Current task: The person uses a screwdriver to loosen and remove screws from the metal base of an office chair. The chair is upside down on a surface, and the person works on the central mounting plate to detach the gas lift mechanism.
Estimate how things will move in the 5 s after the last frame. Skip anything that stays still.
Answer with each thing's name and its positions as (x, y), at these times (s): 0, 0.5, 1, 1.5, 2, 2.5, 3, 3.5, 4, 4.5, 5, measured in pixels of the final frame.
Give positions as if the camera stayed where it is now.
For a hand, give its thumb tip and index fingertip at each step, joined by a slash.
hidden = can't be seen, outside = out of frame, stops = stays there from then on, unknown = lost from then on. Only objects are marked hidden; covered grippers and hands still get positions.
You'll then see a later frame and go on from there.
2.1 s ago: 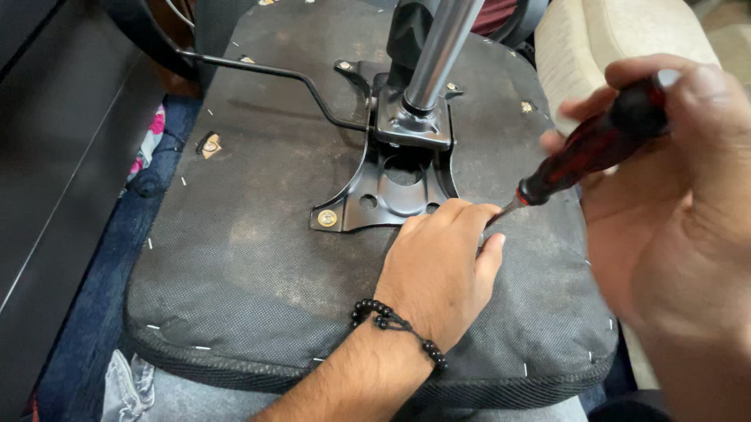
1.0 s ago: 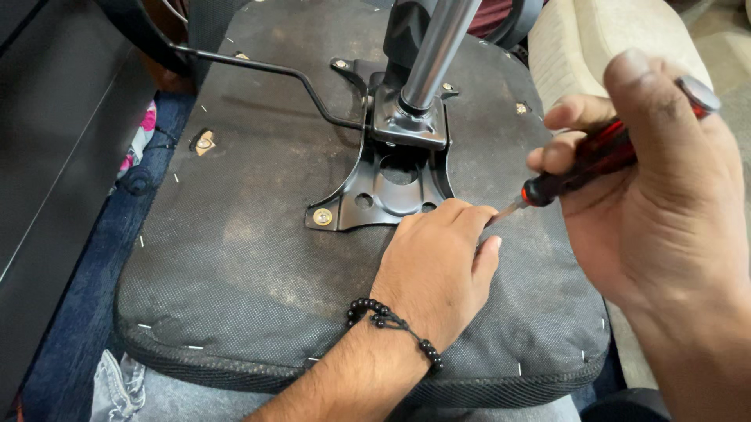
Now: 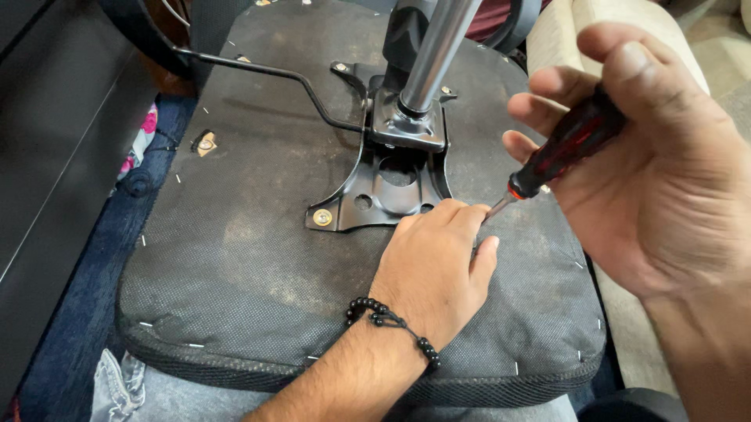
red and black screwdriver: (563, 148) (600, 173) (589, 162) (582, 163) (586, 171) (583, 151) (557, 147) (583, 148) (604, 154) (600, 157) (584, 142)
right hand: (639, 65)/(600, 55) (709, 74)/(668, 105) (657, 95)/(660, 105) (686, 112)/(598, 114) (610, 101)/(610, 120) (701, 132)/(586, 135) (645, 106)/(597, 101) (702, 83)/(593, 107) (690, 81)/(625, 145) (710, 88)/(655, 61) (699, 68)/(610, 99)

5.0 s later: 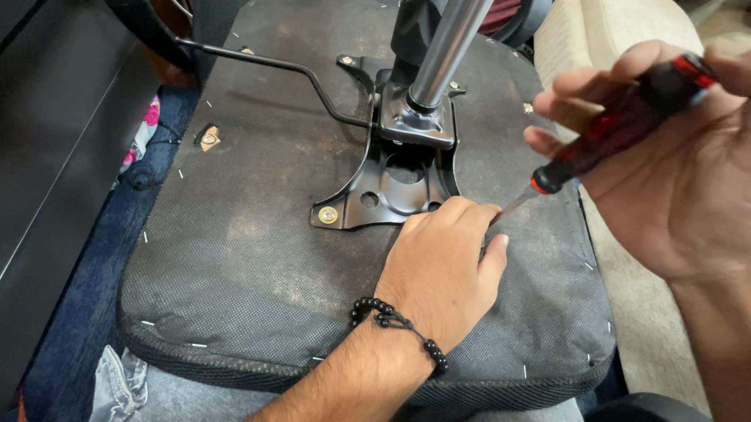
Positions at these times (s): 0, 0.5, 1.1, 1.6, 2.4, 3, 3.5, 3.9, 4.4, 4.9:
red and black screwdriver: (601, 140) (598, 162) (606, 164) (602, 144) (610, 150) (602, 142) (609, 162) (628, 202) (611, 172) (597, 183)
left hand: (505, 242)/(497, 214) (507, 243)/(500, 217) (505, 246)/(499, 219) (507, 244)/(498, 215) (504, 245)/(499, 221) (504, 243)/(496, 217) (504, 246)/(495, 221) (506, 250)/(498, 230) (505, 238)/(497, 236) (499, 234)/(495, 236)
right hand: (727, 62)/(630, 95) (629, 93)/(638, 137) (741, 94)/(649, 141) (748, 85)/(645, 120) (728, 92)/(661, 116) (715, 60)/(676, 106) outside/(667, 117) outside/(672, 144) (671, 70)/(634, 98) (747, 48)/(650, 86)

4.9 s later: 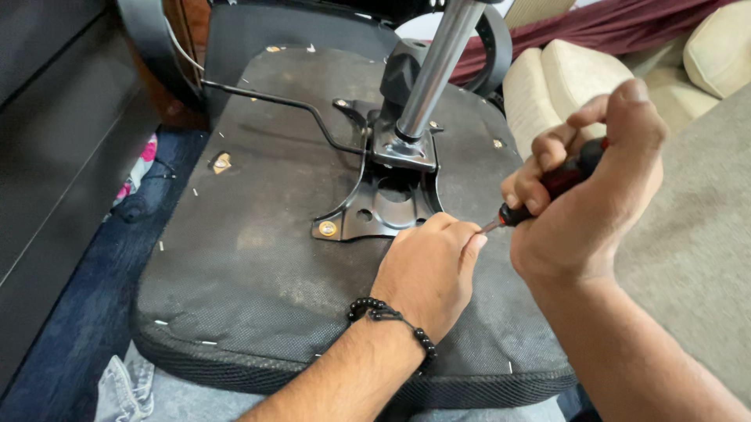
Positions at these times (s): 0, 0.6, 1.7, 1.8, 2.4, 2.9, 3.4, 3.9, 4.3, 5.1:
red and black screwdriver: (552, 188) (540, 161) (564, 160) (559, 162) (538, 165) (548, 158) (556, 167) (539, 162) (563, 172) (556, 146)
left hand: (480, 238)/(477, 242) (475, 234)/(477, 222) (483, 240)/(479, 229) (482, 240)/(479, 228) (478, 240)/(472, 228) (480, 230)/(470, 206) (481, 236)/(481, 212) (480, 223)/(476, 229) (496, 227)/(472, 228) (482, 220)/(480, 217)
right hand: (638, 91)/(583, 117) (600, 106)/(568, 118) (658, 91)/(580, 131) (635, 88)/(572, 128) (609, 99)/(576, 140) (625, 101)/(568, 156) (617, 97)/(577, 164) (604, 93)/(548, 136) (618, 97)/(608, 127) (620, 85)/(591, 120)

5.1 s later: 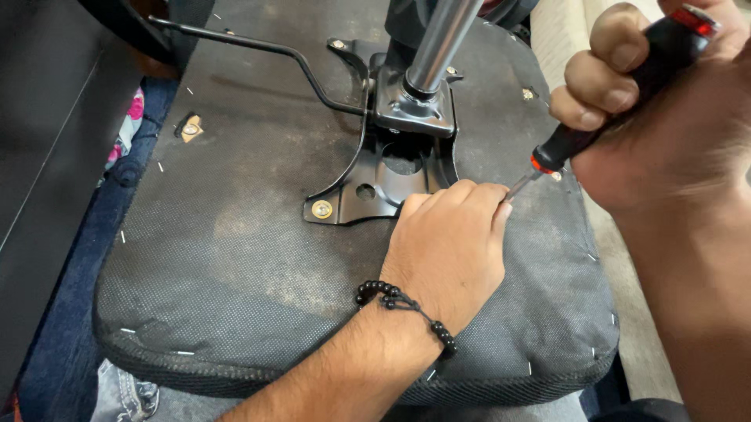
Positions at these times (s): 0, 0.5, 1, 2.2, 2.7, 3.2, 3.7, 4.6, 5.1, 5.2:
red and black screwdriver: (610, 108) (610, 109) (594, 106) (604, 112) (589, 114) (607, 126) (601, 123) (609, 143) (607, 134) (609, 133)
left hand: (508, 208)/(505, 202) (510, 211)/(505, 206) (510, 207)/(502, 206) (510, 212)/(501, 211) (508, 212)/(501, 206) (511, 218)/(504, 211) (511, 215)/(503, 216) stops
right hand: (716, 17)/(667, 71) (725, 19)/(659, 53) (722, 8)/(634, 50) (750, 35)/(641, 78) (674, 34)/(676, 46) (659, 25)/(667, 37) (750, 66)/(627, 105) (693, 41)/(664, 84) (725, 46)/(643, 107) outside/(646, 102)

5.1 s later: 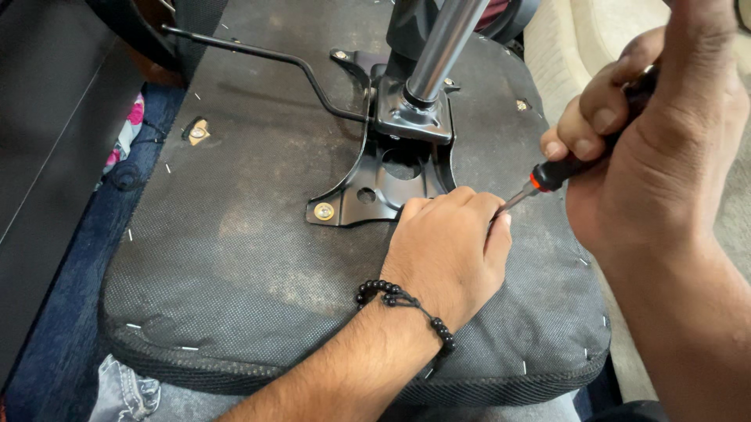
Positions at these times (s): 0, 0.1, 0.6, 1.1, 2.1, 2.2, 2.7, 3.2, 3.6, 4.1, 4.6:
red and black screwdriver: (596, 138) (598, 137) (568, 135) (608, 159) (577, 125) (584, 128) (562, 130) (567, 125) (586, 148) (596, 135) (607, 156)
right hand: (701, 58)/(630, 113) (726, 70)/(632, 109) (663, 61)/(640, 66) (642, 68)/(666, 83) (622, 34)/(613, 40) (634, 32)/(628, 42) (657, 72)/(624, 59) (690, 79)/(586, 90) (688, 83)/(618, 92) (729, 104)/(629, 92) (723, 76)/(639, 102)

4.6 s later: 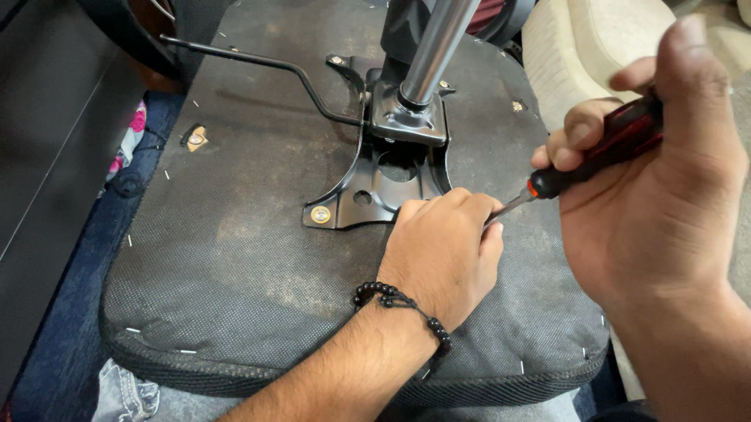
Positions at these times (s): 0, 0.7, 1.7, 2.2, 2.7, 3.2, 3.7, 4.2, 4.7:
red and black screwdriver: (593, 155) (600, 154) (625, 186) (568, 173) (590, 174) (560, 162) (561, 152) (580, 152) (578, 153)
left hand: (499, 229)/(495, 215) (498, 226)/(493, 217) (497, 244)/(483, 183) (488, 242)/(485, 203) (478, 238)/(489, 215) (484, 231)/(490, 208) (484, 229)/(486, 210) (495, 219)/(490, 218) (493, 223)/(488, 210)
right hand: (700, 75)/(623, 101) (705, 73)/(638, 145) (689, 75)/(657, 112) (595, 109)/(618, 111) (638, 109)/(609, 105) (500, 110)/(543, 151) (657, 108)/(550, 142) (605, 96)/(584, 103) (651, 122)/(570, 154)

